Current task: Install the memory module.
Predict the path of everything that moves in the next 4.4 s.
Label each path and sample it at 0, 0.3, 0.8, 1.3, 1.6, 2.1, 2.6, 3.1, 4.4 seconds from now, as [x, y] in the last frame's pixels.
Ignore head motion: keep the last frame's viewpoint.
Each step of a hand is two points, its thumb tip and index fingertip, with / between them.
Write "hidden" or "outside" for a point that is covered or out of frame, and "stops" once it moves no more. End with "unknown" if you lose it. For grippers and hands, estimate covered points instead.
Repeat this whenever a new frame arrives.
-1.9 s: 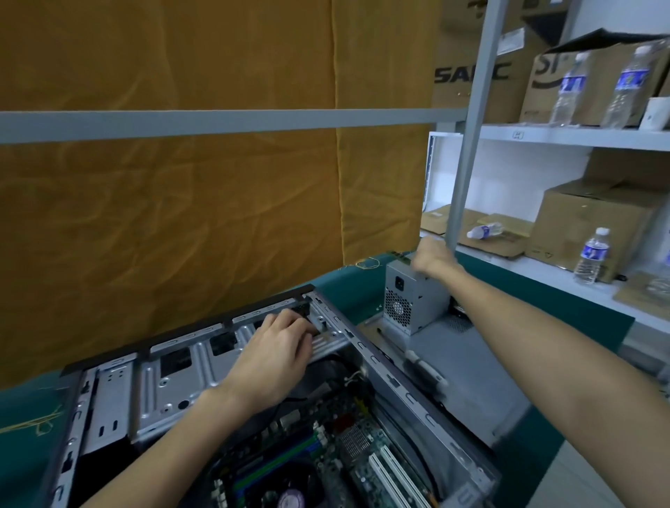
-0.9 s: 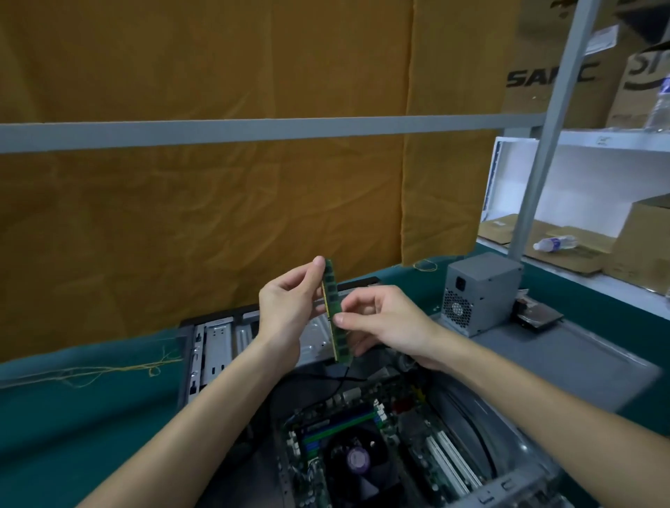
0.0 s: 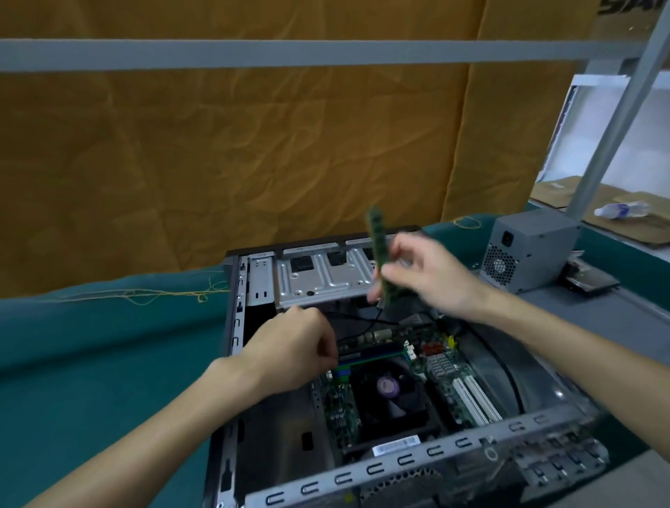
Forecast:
green memory module: [380, 257] [351, 339] [351, 348] [351, 351] [351, 352] [353, 353] [357, 354] [364, 354] [355, 350]
left hand: [338, 357]/[334, 361] [322, 390]/[316, 378] [314, 382]/[328, 366] [317, 387]/[330, 364] [319, 388]/[326, 361] [307, 383]/[335, 354] [326, 362]/[317, 368] [340, 356]/[311, 384] [328, 366]/[304, 380]
right hand: [384, 269]/[387, 271] [366, 325]/[359, 330] [359, 344]/[354, 342] [360, 345]/[354, 344] [360, 352]/[357, 351] [369, 346]/[380, 339] [377, 351]/[396, 342] [381, 348]/[409, 340] [368, 356]/[373, 335]

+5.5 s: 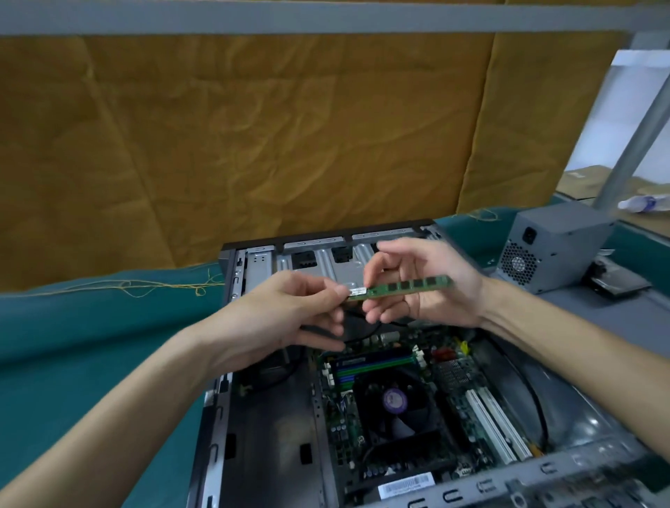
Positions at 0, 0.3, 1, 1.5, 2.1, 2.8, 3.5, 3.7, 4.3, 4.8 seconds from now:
green memory module: [396, 288] [363, 346] [362, 353] [354, 361] [355, 364] [355, 365] [354, 361] [366, 356] [371, 359] [371, 359]
left hand: [348, 289]/[349, 310] [335, 340]/[335, 351] [285, 384]/[325, 367] [286, 388]/[329, 357] [303, 382]/[336, 354] [307, 386]/[333, 367] [331, 358]/[301, 381] [340, 356]/[310, 384] [349, 361]/[316, 381] [347, 362]/[323, 382]
right hand: [375, 257]/[365, 286] [362, 345]/[358, 342] [368, 343]/[361, 347] [362, 352]/[349, 350] [369, 352]/[353, 354] [369, 354]/[355, 357] [367, 359]/[365, 356] [391, 340]/[420, 336] [392, 352]/[435, 360] [395, 355]/[419, 353]

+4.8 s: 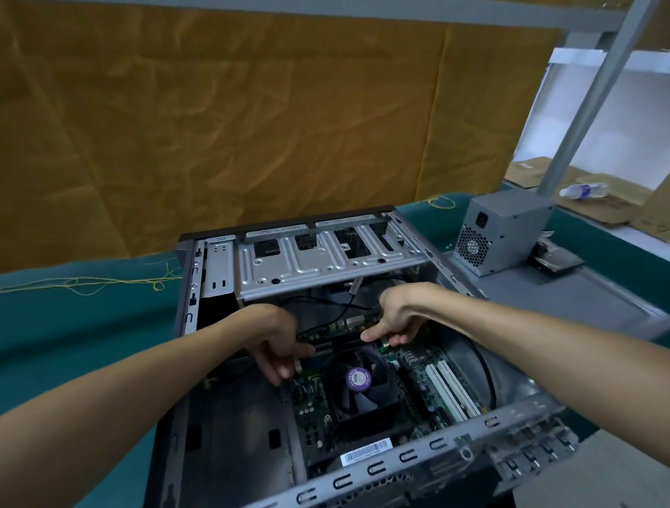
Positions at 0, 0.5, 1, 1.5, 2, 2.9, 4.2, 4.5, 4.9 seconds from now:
green memory module: [337, 342] [338, 341] [338, 342] [337, 336] [336, 339] [336, 341] [337, 343] [355, 329] [355, 329]
left hand: [314, 347]/[291, 368] [316, 347]/[289, 372] [317, 347]/[288, 366] [324, 328]/[288, 367] [323, 334]/[286, 364] [334, 331]/[293, 359] [320, 348]/[288, 355] [375, 264]/[367, 279] [396, 271]/[385, 248]
right hand: [360, 337]/[383, 334] [359, 335]/[386, 336] [354, 338]/[384, 338] [351, 329]/[382, 337] [349, 331]/[382, 334] [344, 337]/[388, 338] [353, 345]/[386, 337] [435, 255]/[444, 272] [489, 291]/[489, 292]

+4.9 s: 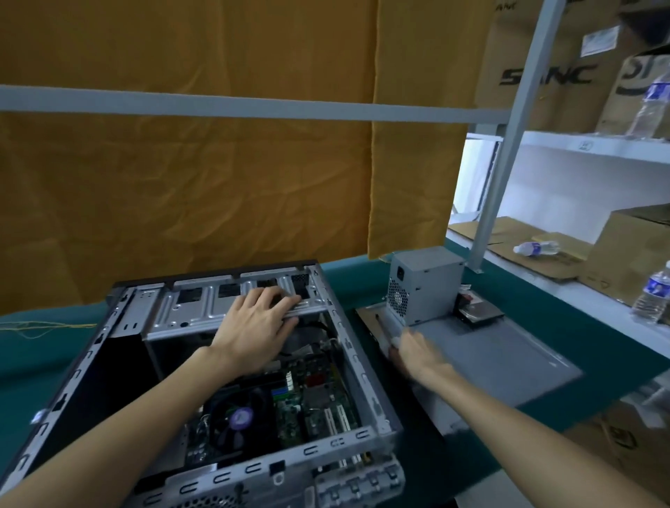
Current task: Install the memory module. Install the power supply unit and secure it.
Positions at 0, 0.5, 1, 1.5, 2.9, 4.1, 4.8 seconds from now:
gray power supply unit: [425, 284] [425, 284] [424, 287] [408, 277] [266, 251] [191, 354] [189, 377]
left hand: [297, 317]/[296, 297] [320, 298]/[305, 291] [329, 308]/[323, 273] [338, 296]/[338, 266] [239, 214]/[216, 200] [193, 366]/[174, 303] [138, 364]/[166, 326]
right hand: [402, 338]/[407, 339] [403, 288]/[401, 280] [425, 292]/[404, 250] [406, 289]/[393, 242] [300, 206]/[308, 224] [194, 293]/[184, 316] [186, 324]/[175, 347]

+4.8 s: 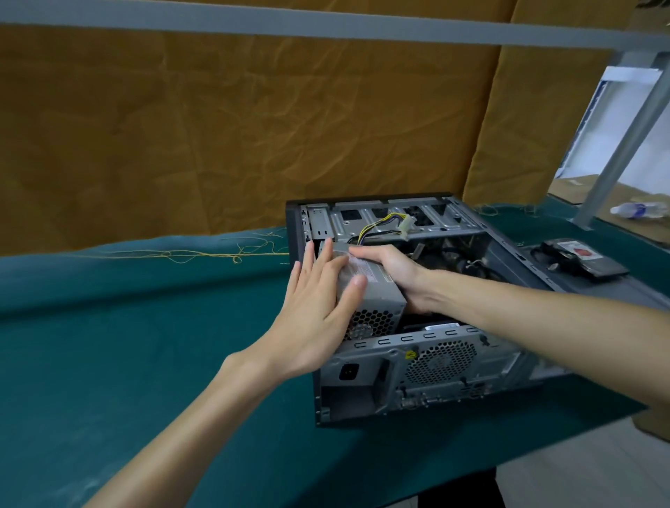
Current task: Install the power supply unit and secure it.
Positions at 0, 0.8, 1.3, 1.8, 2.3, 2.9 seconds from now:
left hand: [360, 275]/[354, 249] [302, 265]/[309, 269] [332, 281]/[314, 258] [326, 276]/[319, 258] [300, 256]/[308, 257] [299, 266]/[297, 256]
right hand: [351, 251]/[334, 273] [332, 252]/[343, 274] [341, 254]/[361, 251] [342, 241]/[345, 262] [337, 245]/[346, 257] [330, 239]/[329, 247]

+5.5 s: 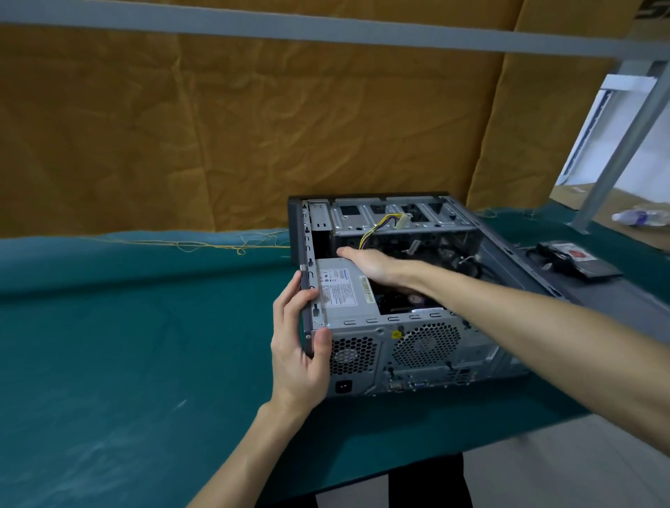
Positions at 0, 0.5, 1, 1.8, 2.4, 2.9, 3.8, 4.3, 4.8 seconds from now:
yellow and black power cable with white connector: [390, 218] [390, 218] [390, 218] [390, 218] [401, 215] [419, 230] [408, 268] [410, 269] [441, 257]
left hand: [320, 314]/[320, 285] [295, 303]/[310, 280] [295, 302]/[310, 286] [301, 290]/[319, 292] [395, 219]/[393, 211] [425, 233]/[421, 237] [410, 263]/[400, 263] [408, 268]/[408, 268] [443, 257]/[445, 266]
right hand: [336, 251]/[346, 274] [286, 248]/[326, 271] [292, 251]/[324, 273] [354, 236]/[370, 267] [403, 216]/[406, 207] [441, 203]/[437, 204] [451, 210]/[455, 201] stops

